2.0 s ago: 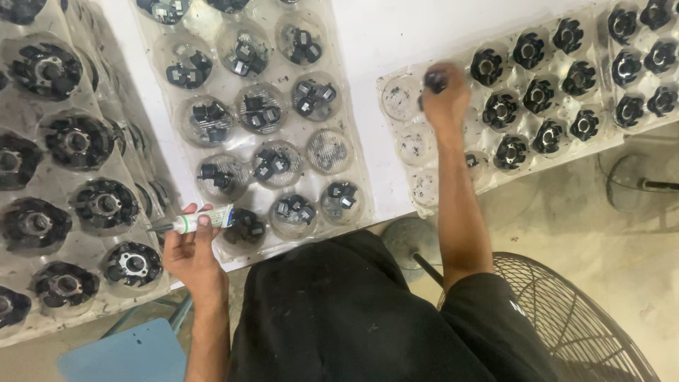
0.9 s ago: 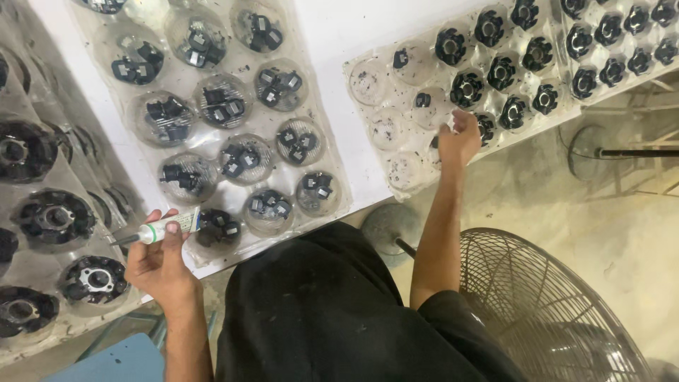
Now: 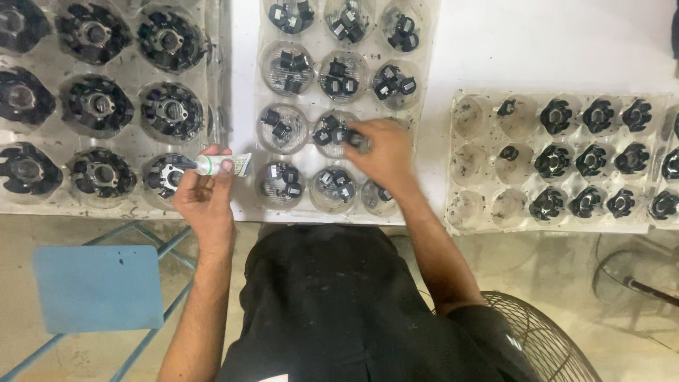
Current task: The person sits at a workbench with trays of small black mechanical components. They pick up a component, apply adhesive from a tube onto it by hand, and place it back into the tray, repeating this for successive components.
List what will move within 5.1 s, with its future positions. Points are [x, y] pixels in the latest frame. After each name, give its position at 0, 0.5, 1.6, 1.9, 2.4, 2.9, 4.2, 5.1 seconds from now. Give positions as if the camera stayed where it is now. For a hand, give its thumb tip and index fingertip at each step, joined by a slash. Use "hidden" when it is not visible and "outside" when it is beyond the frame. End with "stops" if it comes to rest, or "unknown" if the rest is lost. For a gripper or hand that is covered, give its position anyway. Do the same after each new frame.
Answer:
white and blue adhesive tube: [222, 164] [199, 192] [198, 184] [200, 183] [227, 171] [227, 171] [200, 187] [216, 188]
small black bobbin: [358, 139] [286, 137] [296, 129] stops
small black bobbin: [509, 153] [509, 153] [509, 153] [509, 153] [487, 142] [516, 158] [363, 189] [383, 208]
small black bobbin: [506, 107] [506, 107] [506, 107] [506, 107] [506, 107] [506, 107] [361, 190] [386, 184]
left hand: [227, 167]/[220, 163] [205, 193]/[193, 183] [204, 184]/[193, 170] [206, 184]/[196, 174] [230, 172]/[223, 168] [231, 170]/[223, 159] [206, 186]/[196, 172] [223, 192]/[216, 179]
right hand: [346, 147]/[350, 125] [294, 145]/[279, 131] [318, 181]/[314, 167] [341, 174]/[337, 160] [482, 135]/[489, 126] [509, 145]/[521, 143] [353, 202]/[356, 181] [366, 205]/[379, 196]

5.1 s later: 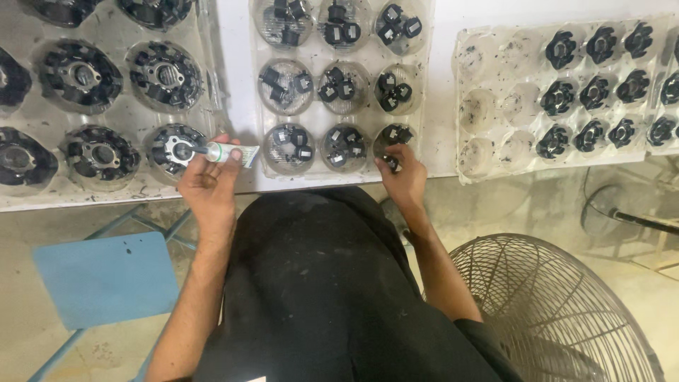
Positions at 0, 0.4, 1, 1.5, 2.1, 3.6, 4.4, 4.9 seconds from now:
white and blue adhesive tube: [228, 153] [292, 156] [357, 123] [401, 95] [424, 190] [396, 187] [392, 183] [444, 138]
small black bobbin: hidden hidden hidden [290, 141] [300, 160] [300, 159] [310, 168] [280, 147]
left hand: [236, 156]/[227, 143] [300, 165]/[292, 144] [281, 150]/[275, 134] [291, 150]/[282, 143] [306, 169]/[290, 135] [315, 180]/[294, 132] [298, 186]/[320, 144] [284, 162]/[273, 137]
right hand: [378, 158]/[390, 148] [316, 179]/[318, 142] [369, 134]/[368, 119] [416, 110]/[419, 96] [433, 203]/[466, 191] [405, 199]/[431, 210] [399, 188]/[424, 206] [461, 155]/[489, 147]

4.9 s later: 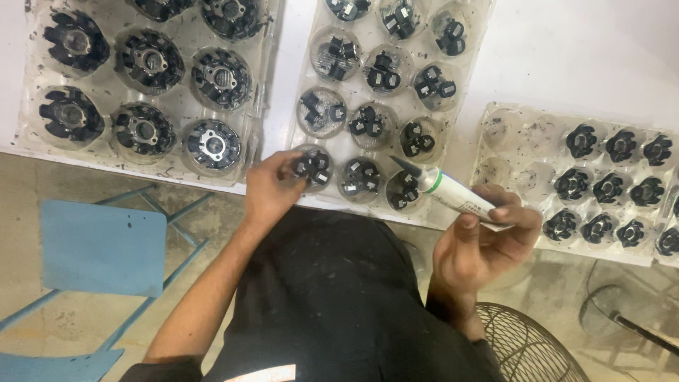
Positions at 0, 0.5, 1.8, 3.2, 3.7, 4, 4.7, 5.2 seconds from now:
white and blue adhesive tube: [456, 195] [448, 151] [258, 102] [452, 254] [459, 212] [375, 130] [301, 128] [292, 117]
black stator core with metal ring: hidden hidden outside [507, 129] stops
left hand: [302, 181]/[298, 156] [305, 176]/[295, 151] outside [497, 148]/[520, 111] [461, 120]/[493, 84] outside outside outside
right hand: [468, 215]/[496, 213] [466, 168]/[480, 161] [267, 101]/[276, 94] [459, 273]/[469, 272] [471, 228]/[481, 224] [391, 142]/[398, 129] [310, 115]/[321, 110] [301, 111]/[312, 104]

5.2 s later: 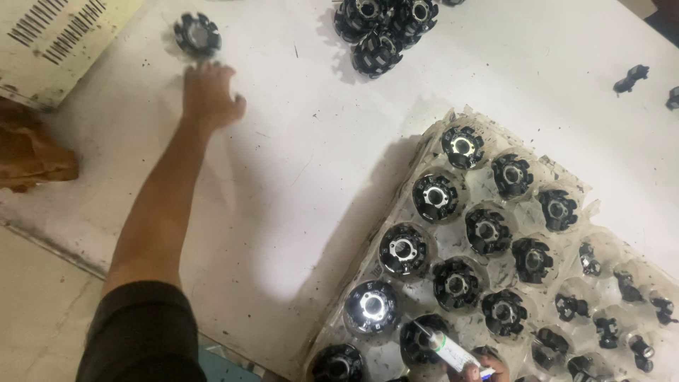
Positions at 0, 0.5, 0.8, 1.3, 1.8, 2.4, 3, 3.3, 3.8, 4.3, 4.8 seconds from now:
white and blue adhesive tube: [456, 354] [452, 370] outside outside outside outside outside outside outside outside outside
black stator core with metal ring: [197, 36] [226, 113] [266, 175] [451, 351] outside outside outside outside outside outside outside
left hand: [243, 93]/[235, 69] [249, 127]/[227, 108] [263, 179]/[266, 179] [417, 344]/[449, 305] outside outside outside outside outside outside outside
right hand: [473, 358]/[482, 352] outside/[478, 377] outside outside outside outside outside outside outside outside outside

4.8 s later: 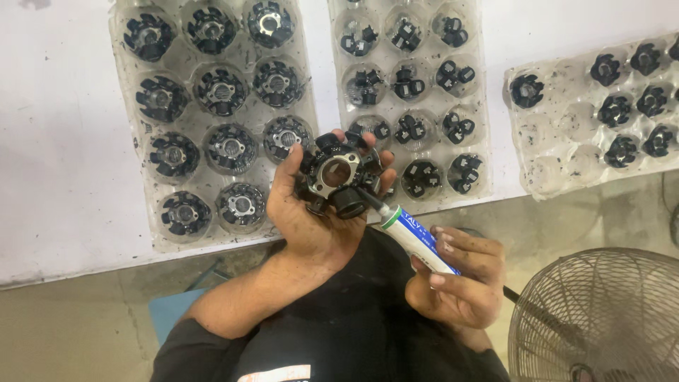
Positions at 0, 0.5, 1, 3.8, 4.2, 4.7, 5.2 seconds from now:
white and blue adhesive tube: [416, 240] [499, 250] [559, 248] [322, 161] [297, 169] [332, 194] [520, 188]
black stator core with metal ring: [337, 173] [406, 128] [531, 94] hidden [564, 79] stops
black stator core with metal ring: hidden hidden hidden [54, 98] [174, 165] [141, 172] [325, 145]
black stator core with metal ring: hidden hidden hidden [54, 97] [174, 165] [141, 172] [325, 144]
left hand: [290, 145]/[340, 136] [382, 98]/[412, 105] [544, 61]/[533, 69] [79, 117]/[60, 105] [187, 187]/[173, 170] [160, 179]/[131, 155] [335, 164]/[318, 114]
right hand: [419, 252]/[440, 274] [503, 263]/[532, 278] [564, 264]/[584, 271] [334, 159]/[351, 155] [302, 180]/[324, 177] [339, 208]/[366, 205] [530, 204]/[553, 205]

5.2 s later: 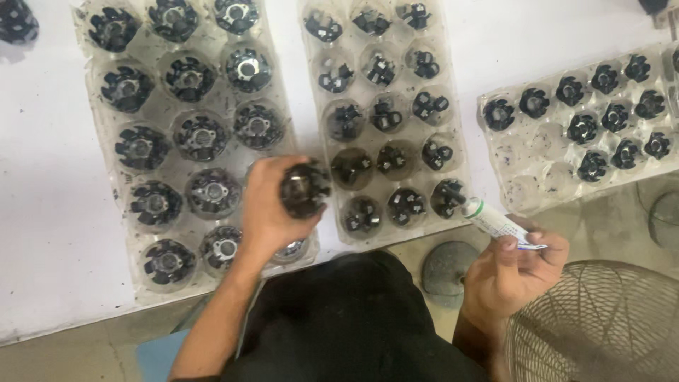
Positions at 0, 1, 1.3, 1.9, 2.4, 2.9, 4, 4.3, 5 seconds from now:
white and blue adhesive tube: [496, 224] [504, 185] [475, 185] [448, 196] [530, 184] [596, 252] [608, 266] [606, 269] [619, 265]
black stator core with metal ring: [304, 189] [398, 165] [449, 221] [432, 262] [442, 209] [556, 176] [625, 206] [616, 205] [546, 201]
black stator core with metal ring: [304, 189] [375, 136] stops
left hand: [317, 206]/[296, 161] [415, 185]/[392, 144] [476, 239]/[445, 198] [440, 277]/[447, 240] [401, 184]/[455, 166] [521, 160]/[554, 134] [619, 211]/[610, 183] [606, 206]/[601, 181] [507, 182]/[542, 162]
right hand: [507, 240]/[529, 240] [517, 193]/[534, 185] [488, 196]/[499, 190] [463, 220]/[445, 208] [537, 202]/[550, 192] [598, 264]/[637, 265] [600, 278]/[647, 292] [600, 280]/[642, 294] [616, 274]/[666, 293]

